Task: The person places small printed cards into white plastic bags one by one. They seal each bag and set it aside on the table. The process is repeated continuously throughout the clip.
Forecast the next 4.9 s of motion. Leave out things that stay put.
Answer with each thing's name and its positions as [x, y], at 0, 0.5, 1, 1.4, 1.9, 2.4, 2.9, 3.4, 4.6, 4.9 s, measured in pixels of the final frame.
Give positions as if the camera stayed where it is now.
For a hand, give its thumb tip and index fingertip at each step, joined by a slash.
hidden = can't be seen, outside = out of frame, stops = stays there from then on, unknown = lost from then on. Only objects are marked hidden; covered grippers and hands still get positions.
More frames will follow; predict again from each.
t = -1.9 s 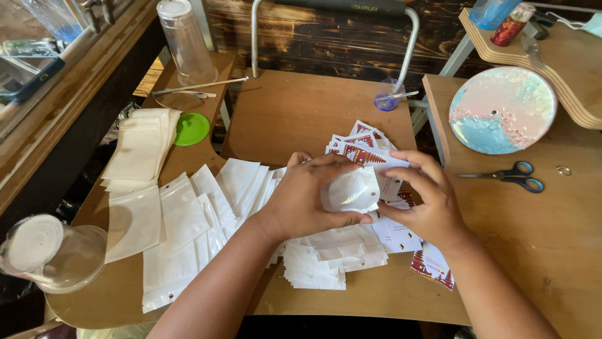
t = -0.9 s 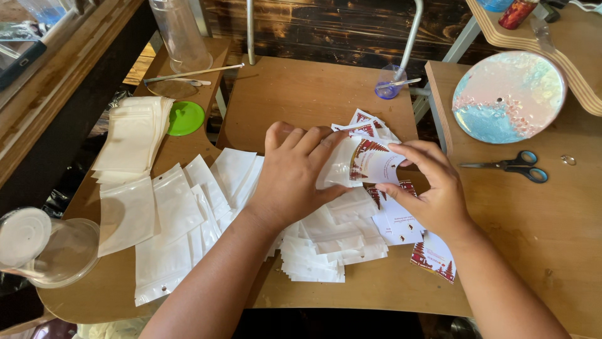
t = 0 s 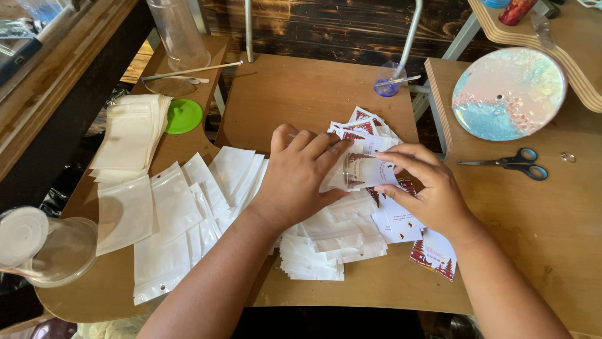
Christmas card with red trees: [371, 170] [373, 168] [375, 171] [371, 170] [368, 163] [361, 164] [362, 169] [363, 172] [357, 186] hidden
small white zip bag: [340, 169] [344, 169] [347, 171] [342, 172] [344, 165] [342, 165] [348, 170] [354, 173] [359, 185] [367, 190]
left hand: [342, 194]/[347, 143] [343, 195]/[348, 147] [343, 196]/[350, 149] [344, 198]/[348, 147] [343, 193]/[345, 140] [344, 192]/[350, 136] [348, 197]/[356, 141] [353, 199]/[359, 146] [354, 214]/[375, 166] [355, 215]/[382, 172]
right hand: [379, 187]/[378, 155] [378, 189]/[377, 155] [378, 189]/[376, 157] [377, 187]/[376, 154] [377, 187]/[395, 140] [394, 173]/[393, 160] [392, 176]/[391, 168] [392, 178]/[390, 166] [374, 194]/[378, 166] [376, 196]/[383, 169]

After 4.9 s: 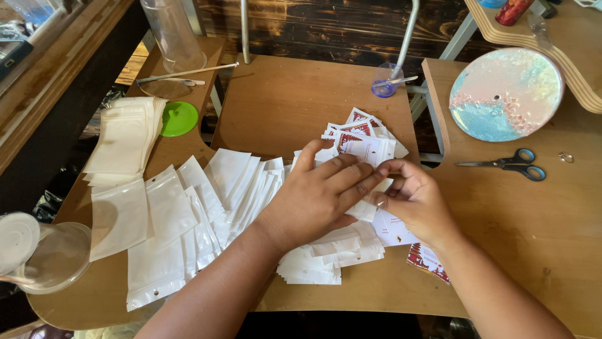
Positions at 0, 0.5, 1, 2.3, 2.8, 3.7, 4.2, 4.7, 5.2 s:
Christmas card with red trees: hidden hidden hidden [380, 142] [361, 147] stops
small white zip bag: [359, 198] [363, 203] [372, 196] [383, 142] [367, 148] stops
small white zip bag: hidden hidden hidden [339, 186] [339, 186] [366, 164] [379, 161] [375, 165] [364, 199]
left hand: [351, 219]/[378, 175] [366, 205]/[393, 181] [367, 200]/[392, 176] [335, 171]/[325, 156] [347, 224]/[331, 192] [368, 202]/[357, 161] [364, 197]/[353, 197] [363, 202]/[353, 204] [363, 230]/[381, 173]
right hand: [373, 199]/[380, 171] [372, 205]/[372, 194] [372, 200]/[370, 194] [406, 158]/[406, 146] [400, 163]/[398, 146] [379, 184]/[376, 189] [367, 192]/[382, 201] [376, 194]/[389, 200] [370, 201]/[385, 190]

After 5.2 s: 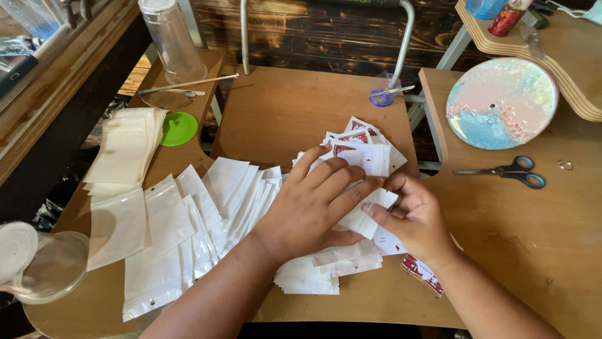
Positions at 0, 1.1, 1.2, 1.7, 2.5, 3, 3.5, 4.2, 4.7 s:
small white zip bag: [362, 207] [339, 189] [339, 189] [338, 184] [350, 206] [334, 179] [336, 182] [336, 190] [334, 187]
Christmas card with red trees: [389, 235] [397, 219] [396, 219] [408, 202] [381, 180] [376, 172] [366, 187] [360, 195] [358, 189]
left hand: [361, 238]/[377, 181] [369, 213]/[350, 161] [369, 213]/[349, 163] [367, 210]/[343, 157] [373, 242]/[367, 182] [363, 203]/[338, 152] [362, 205]/[341, 152] [358, 214]/[345, 161] [364, 215]/[348, 158]
right hand: [368, 209]/[383, 198] [396, 216]/[403, 194] [397, 214]/[405, 194] [410, 189]/[405, 170] [373, 212]/[381, 184] [383, 193]/[404, 145] [372, 200]/[376, 168] [368, 204]/[368, 172] [363, 218]/[375, 164]

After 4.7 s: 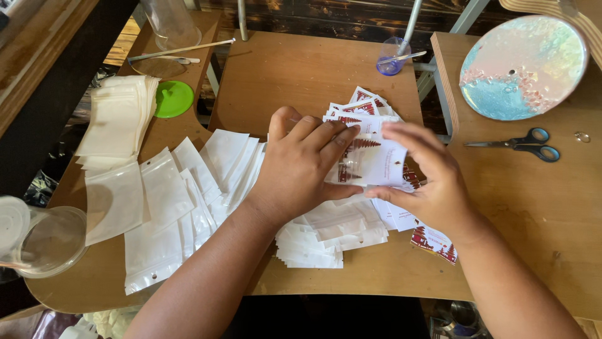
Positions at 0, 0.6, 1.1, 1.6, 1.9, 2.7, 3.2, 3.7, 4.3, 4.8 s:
small white zip bag: [339, 158] [347, 161] [354, 168] [364, 175] [367, 184] [370, 185] [374, 154] [376, 154] [385, 158] [367, 133]
Christmas card with red trees: [372, 153] [367, 160] [366, 167] [362, 175] hidden hidden [368, 152] [369, 151] [377, 156] [355, 132]
left hand: [370, 187]/[354, 127] [375, 183]/[361, 124] [375, 188]/[370, 135] [374, 197]/[377, 148] [382, 205]/[389, 155] [375, 211]/[391, 153] [332, 130]/[334, 107] [329, 127]/[340, 150] [343, 138]/[346, 168] [318, 122]/[325, 147]
right hand: [368, 191]/[383, 133] [398, 161]/[401, 151] [391, 169]/[396, 154] [382, 176]/[384, 149] [377, 181]/[384, 158] [372, 179]/[372, 170] [386, 166]/[390, 153] [391, 169]/[387, 148] [376, 165]/[389, 148] [431, 139]/[411, 133]

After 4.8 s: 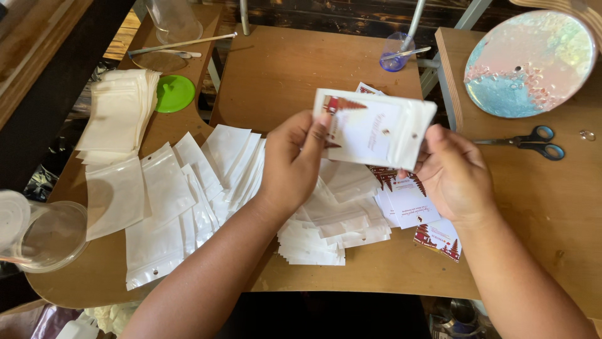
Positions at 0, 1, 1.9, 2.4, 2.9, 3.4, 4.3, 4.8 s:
small white zip bag: [372, 129] [386, 102] stops
Christmas card with red trees: [359, 128] [381, 101] stops
small white zip bag: [346, 182] [342, 165] [375, 130] [398, 133] [374, 163] [371, 159] [356, 140] [365, 172]
Christmas card with red trees: [409, 197] [409, 197] [409, 197] [409, 197] [409, 197] [409, 197] [411, 194] [425, 166]
left hand: [321, 118]/[329, 142] [349, 178]/[342, 173] [371, 170]/[374, 147] [372, 179]/[374, 170] [370, 184]/[362, 179] [383, 189]/[391, 130] [372, 164]/[365, 111] [374, 207]/[378, 141]
right hand: [436, 135]/[415, 129] [404, 142]/[405, 126] [396, 160]/[390, 160] [372, 177]/[380, 177] [382, 172]/[396, 175] [386, 177]/[397, 166] [401, 180]/[419, 172] [415, 149]/[412, 135]

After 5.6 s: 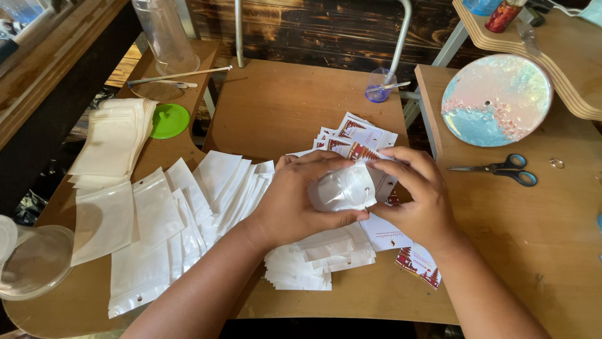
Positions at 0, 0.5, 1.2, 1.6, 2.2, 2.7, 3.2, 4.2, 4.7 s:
small white zip bag: [342, 188] [331, 174] [332, 174] [332, 179] [331, 174] [338, 178] [344, 187] [357, 167] [360, 170]
Christmas card with red trees: [373, 165] [376, 163] [366, 175] [359, 180] [360, 173] [351, 178] [344, 187] [355, 167] [352, 170]
left hand: [365, 222]/[355, 167] [352, 197]/[339, 143] [345, 193]/[340, 148] [338, 204]/[344, 160] [335, 200]/[338, 150] [341, 206]/[346, 152] [351, 212]/[356, 161] [323, 156]/[314, 119] [303, 146]/[320, 174]
right hand: [365, 193]/[374, 163] [375, 183]/[395, 141] [369, 194]/[369, 161] [364, 193]/[362, 167] [372, 192]/[390, 145] [381, 179]/[379, 164] [375, 187]/[373, 177] [376, 175]/[377, 170] [379, 184]/[373, 173]

